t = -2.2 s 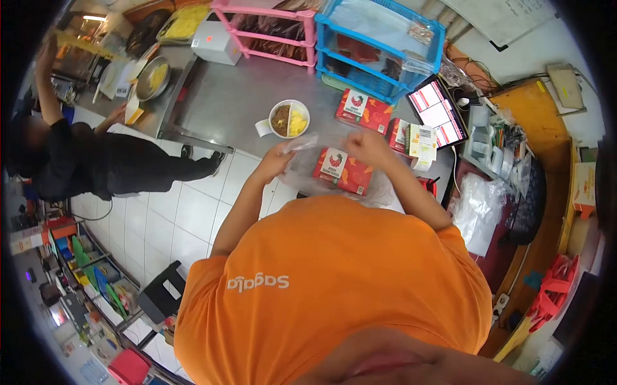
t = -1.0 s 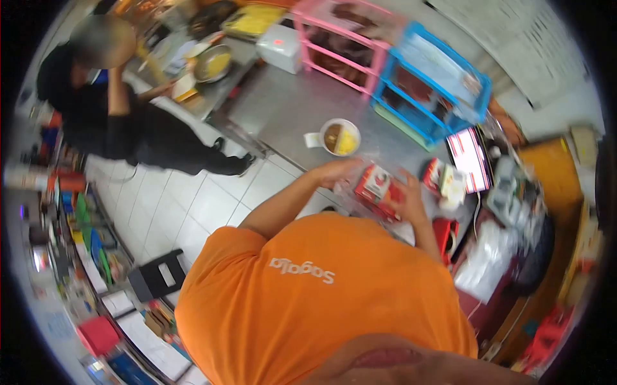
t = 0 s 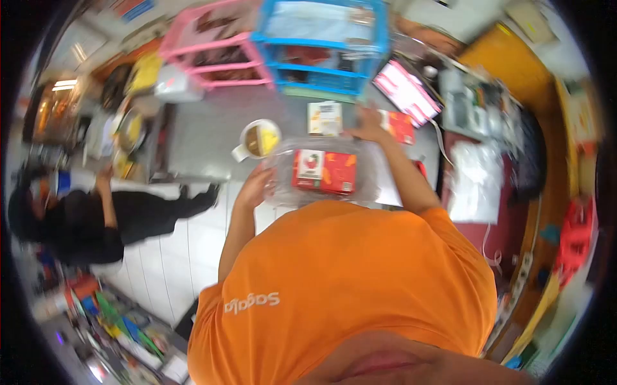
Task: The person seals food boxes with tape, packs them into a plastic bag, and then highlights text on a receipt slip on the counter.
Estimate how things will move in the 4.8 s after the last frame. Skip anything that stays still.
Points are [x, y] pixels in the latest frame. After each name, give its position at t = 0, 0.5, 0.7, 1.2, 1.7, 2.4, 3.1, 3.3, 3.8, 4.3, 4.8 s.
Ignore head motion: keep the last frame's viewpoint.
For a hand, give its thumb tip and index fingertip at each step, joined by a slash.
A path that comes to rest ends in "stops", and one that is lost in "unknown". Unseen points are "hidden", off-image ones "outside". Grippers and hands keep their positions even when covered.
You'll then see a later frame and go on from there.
clear plastic bag: [281, 173] [288, 180] [289, 175] [294, 180] [288, 186] [284, 183] [293, 176] stops
red food box: [394, 126] [369, 135] [310, 164] [315, 165] [319, 170] stops
small white and yellow food box: [325, 117] [325, 117] [325, 117] [325, 117] [325, 117] [311, 96] [326, 166] stops
highlighted receipt slip: [329, 119] [329, 119] [329, 119] [329, 119] [329, 119] [314, 103] [330, 173] [330, 179] stops
left hand: [273, 168]/[274, 165] [266, 164]/[275, 162] [267, 158]/[277, 156] [271, 146]/[279, 150] [270, 163]/[276, 164] [255, 174]/[254, 165] [142, 369]/[130, 374] outside outside outside outside
right hand: [346, 135]/[357, 101] [369, 145]/[363, 100] [321, 185]/[303, 145] [327, 192]/[320, 159] [327, 138]/[325, 120] [310, 119]/[293, 85] [310, 202]/[311, 163] [322, 194]/[326, 164] [348, 227]/[351, 205] [406, 279]/[412, 266] [407, 314]/[417, 305]

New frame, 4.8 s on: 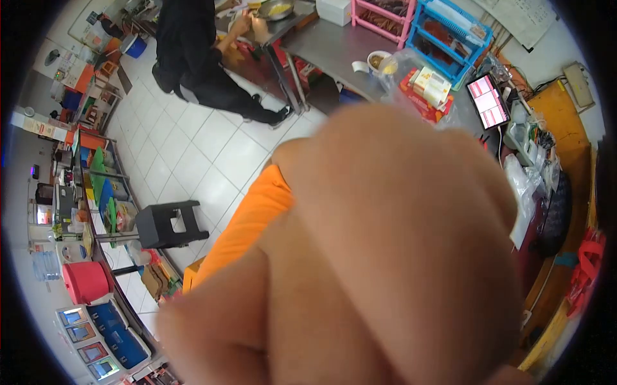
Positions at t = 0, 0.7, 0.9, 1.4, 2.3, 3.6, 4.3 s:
left hand: [458, 305]/outside [127, 145]/[139, 120] [166, 89]/[178, 74] [182, 84]/[194, 63] [276, 204]/[274, 203] [381, 317]/[390, 308] [405, 319]/[413, 313]
right hand: [470, 218]/[482, 206] [371, 219]/[384, 204] [358, 230]/[370, 214] [355, 238]/[365, 222] [344, 224]/[348, 213] outside [364, 359]/[373, 365]

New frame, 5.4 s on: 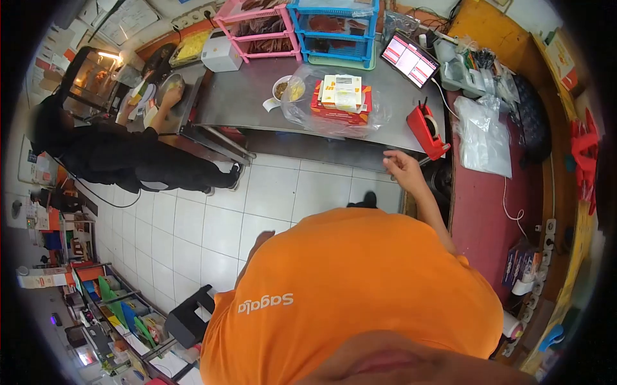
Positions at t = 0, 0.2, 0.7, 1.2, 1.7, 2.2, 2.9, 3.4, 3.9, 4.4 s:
clear plastic bag: [308, 106] [308, 106] [308, 106] [308, 106] [308, 106] [308, 106] [308, 106] [308, 106] [308, 106] [323, 106]
highlighted receipt slip: [345, 98] [345, 98] [349, 102] [345, 105] [340, 111] [338, 115] [341, 117] [347, 111] [351, 93] [351, 93]
left hand: [276, 230]/[273, 225] [290, 184]/[289, 180] [348, 92]/[350, 80] stops
right hand: [385, 162]/[384, 155] [376, 130]/[375, 124] [352, 122]/[353, 123] [350, 125]/[349, 126] [347, 126]/[346, 131] [346, 134]/[345, 139] [349, 138]/[349, 143] [353, 136]/[354, 135] [463, 70]/[467, 71] [468, 63]/[467, 63]

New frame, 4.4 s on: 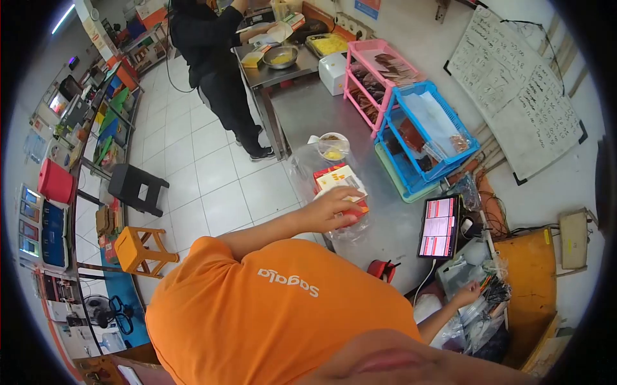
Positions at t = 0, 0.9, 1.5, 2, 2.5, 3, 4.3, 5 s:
clear plastic bag: [323, 183] [329, 189] [329, 190] [375, 245] [380, 231] [376, 225] [327, 174] [319, 160]
left hand: [353, 219]/[359, 208] [376, 240]/[370, 236] [371, 236]/[372, 232] [389, 260]/[398, 257] [383, 234]/[389, 225] [368, 218]/[378, 209] [306, 156]/[311, 154] [309, 142]/[313, 141]
right hand: [475, 281]/[476, 281] [461, 282]/[456, 288] [466, 289]/[467, 290] [406, 256]/[410, 248] [411, 243]/[412, 242] [414, 238]/[416, 238] [307, 175]/[314, 168] [306, 146]/[308, 151]

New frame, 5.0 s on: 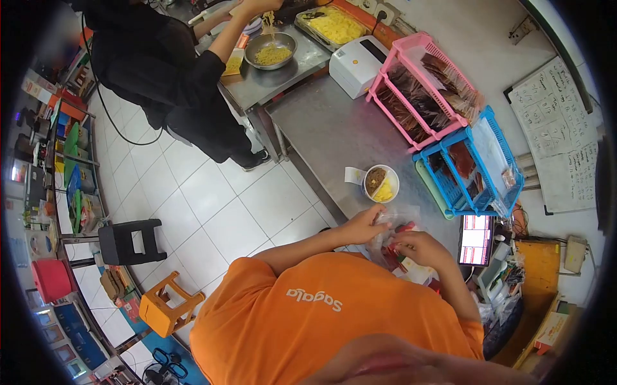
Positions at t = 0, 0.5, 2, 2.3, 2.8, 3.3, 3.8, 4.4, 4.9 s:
clear plastic bag: [393, 233] [395, 240] [417, 272] [428, 283] [450, 298] [414, 289] [415, 254] [417, 264] [410, 264]
red food box: [405, 250] [405, 250] hidden [436, 273] hidden hidden hidden hidden hidden
small white and yellow food box: [416, 269] [416, 269] [436, 268] [453, 281] [456, 312] [431, 292] [413, 277] [420, 281] [420, 278]
highlighted receipt slip: [414, 273] [414, 273] hidden [448, 291] hidden hidden hidden hidden hidden
left hand: [389, 225]/[385, 213] [401, 259]/[406, 250] [421, 267]/[424, 259] [430, 257]/[432, 257] [467, 292]/[471, 284] [415, 259]/[423, 248] [417, 260]/[415, 250] [424, 266]/[423, 265] [428, 270]/[415, 267]
right hand: [399, 247]/[395, 244] [433, 279]/[422, 279] [466, 299]/[471, 286] [468, 298]/[465, 290] [466, 273]/[471, 271] [449, 284]/[456, 276] [416, 267]/[425, 259] [419, 279]/[434, 265] [408, 273]/[429, 260]

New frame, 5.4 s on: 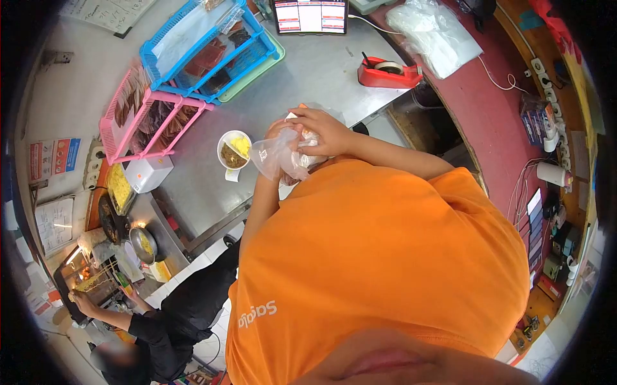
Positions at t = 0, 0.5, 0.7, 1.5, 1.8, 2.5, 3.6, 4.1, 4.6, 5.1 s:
clear plastic bag: [289, 152] [288, 153] [288, 153] [289, 153] [289, 153] [289, 152] [280, 151] [205, 124] [255, 116] [238, 106]
red food box: hidden hidden hidden hidden hidden hidden hidden [286, 103] [280, 123] [293, 127]
red food box: hidden hidden hidden hidden hidden hidden hidden [234, 131] [262, 126] [285, 122]
red food box: hidden hidden hidden hidden hidden hidden hidden [181, 159] [231, 135] [275, 117]
small white and yellow food box: [306, 141] [305, 139] [305, 139] [305, 140] [306, 140] [306, 140] [298, 140] [138, 189] [200, 135] [256, 97]
highlighted receipt slip: hidden hidden hidden hidden hidden hidden hidden [137, 164] [199, 124] [254, 97]
left hand: [304, 126]/[301, 137] [304, 128]/[300, 137] [303, 128]/[301, 136] [304, 127]/[301, 138] [304, 128]/[301, 138] [305, 128]/[303, 133] [290, 125]/[293, 131] [88, 190]/[107, 202] [101, 141]/[129, 113] [204, 76]/[218, 99]

